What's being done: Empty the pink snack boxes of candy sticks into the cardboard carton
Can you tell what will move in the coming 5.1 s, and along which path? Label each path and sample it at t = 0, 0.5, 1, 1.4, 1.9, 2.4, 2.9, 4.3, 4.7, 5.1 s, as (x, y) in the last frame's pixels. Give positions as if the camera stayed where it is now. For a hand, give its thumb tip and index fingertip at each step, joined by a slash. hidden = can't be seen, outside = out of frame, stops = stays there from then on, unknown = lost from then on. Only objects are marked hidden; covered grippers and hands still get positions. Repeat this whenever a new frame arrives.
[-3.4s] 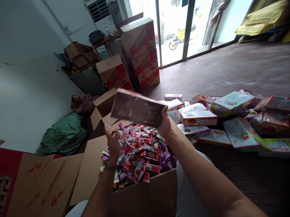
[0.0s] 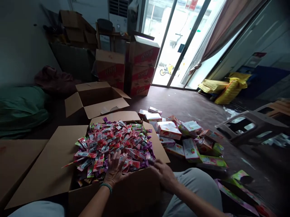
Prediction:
cardboard carton of candy sticks: (113, 160) (119, 156) (119, 156) (119, 156) (119, 156) (119, 156) (119, 156) (121, 158) (117, 160) (118, 159)
pile of wrapped candy sticks: (114, 148) (120, 142) (120, 142) (125, 133) (123, 136) (123, 139) (122, 137) (122, 146) stops
left hand: (130, 171)/(127, 155) (127, 173)/(127, 154) (129, 174)/(128, 155) (118, 134)/(117, 124) (115, 134)/(110, 128) (111, 139)/(107, 132) (109, 150)/(105, 140) (55, 158)/(27, 164) unknown
right hand: (149, 169)/(150, 169) (134, 130)/(137, 123) unknown

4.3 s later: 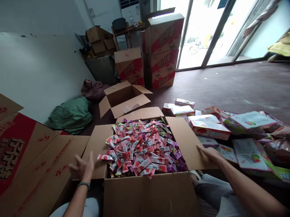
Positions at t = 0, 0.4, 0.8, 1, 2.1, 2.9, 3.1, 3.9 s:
cardboard carton of candy sticks: (145, 157) (140, 159) (143, 157) (143, 157) (142, 146) (140, 136) stops

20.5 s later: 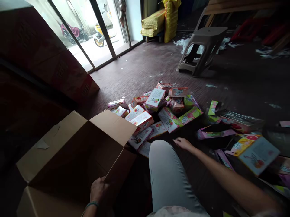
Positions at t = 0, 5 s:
pink and yellow snack box: (254, 153) (106, 159)
right hand: (172, 140)/(173, 143) (119, 141)/(116, 145)

